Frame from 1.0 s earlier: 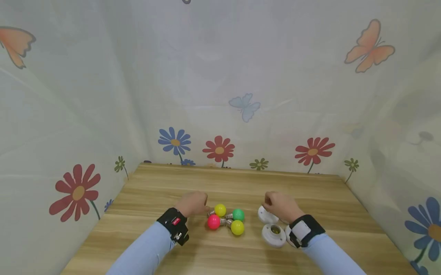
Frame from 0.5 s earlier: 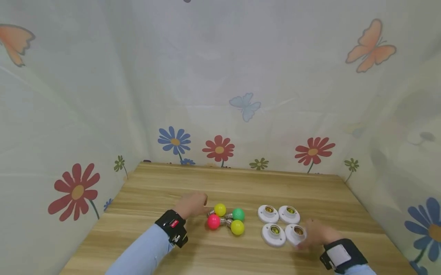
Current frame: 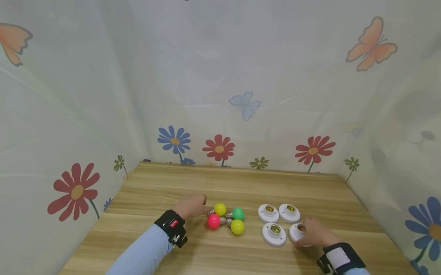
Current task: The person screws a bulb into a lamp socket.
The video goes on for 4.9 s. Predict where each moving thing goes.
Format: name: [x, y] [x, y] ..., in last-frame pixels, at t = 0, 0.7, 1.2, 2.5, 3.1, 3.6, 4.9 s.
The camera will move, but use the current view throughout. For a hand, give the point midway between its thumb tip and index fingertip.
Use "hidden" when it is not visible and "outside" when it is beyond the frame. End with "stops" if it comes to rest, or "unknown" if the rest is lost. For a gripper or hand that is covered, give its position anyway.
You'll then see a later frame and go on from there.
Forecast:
white lamp socket: [298, 232] [249, 187] [244, 199] [243, 203] [244, 206] stops
red light bulb: [214, 222] [214, 222] [214, 222] [240, 185] [245, 194] stops
left hand: [211, 207] [207, 208] [214, 211] [246, 186] [251, 191] stops
right hand: [299, 232] [248, 187] [244, 199] [241, 202] stops

